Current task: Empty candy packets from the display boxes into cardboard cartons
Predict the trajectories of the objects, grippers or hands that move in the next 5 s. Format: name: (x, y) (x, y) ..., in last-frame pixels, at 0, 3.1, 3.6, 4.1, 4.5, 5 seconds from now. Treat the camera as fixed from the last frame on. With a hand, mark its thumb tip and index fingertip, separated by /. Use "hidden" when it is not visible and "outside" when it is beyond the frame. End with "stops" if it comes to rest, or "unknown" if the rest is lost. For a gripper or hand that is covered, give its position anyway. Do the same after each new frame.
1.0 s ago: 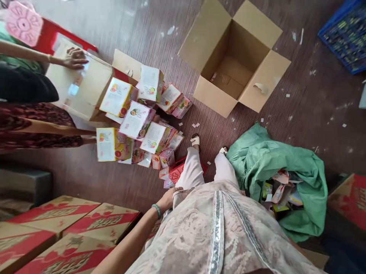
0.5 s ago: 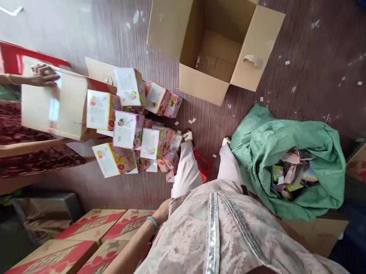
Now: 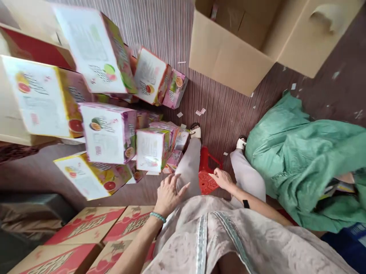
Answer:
open brown cardboard carton: (246, 34) (238, 112) (225, 113) (230, 117) (224, 136) (233, 120)
red plastic stool: (208, 175) (208, 159) (208, 159) (208, 159) hidden hidden
left hand: (187, 183)/(181, 177) (221, 121)/(200, 106) (198, 126)/(195, 115) (198, 135)/(196, 129) (200, 152)/(195, 146) (176, 177)/(163, 177)
right hand: (210, 177)/(214, 174) (247, 133)/(249, 133) (243, 138)/(251, 128) (242, 142)/(248, 142) (241, 149)/(247, 150) (238, 152)/(249, 141)

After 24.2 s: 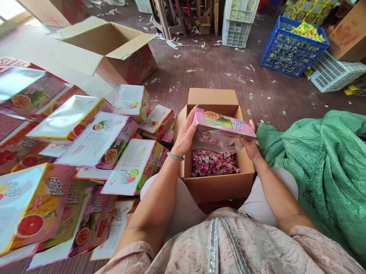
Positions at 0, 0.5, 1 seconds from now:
purple passion fruit candy box: (223, 129) (253, 121) outside
right hand: (239, 138)/(240, 123) (280, 139)/(312, 116) (364, 183)/outside

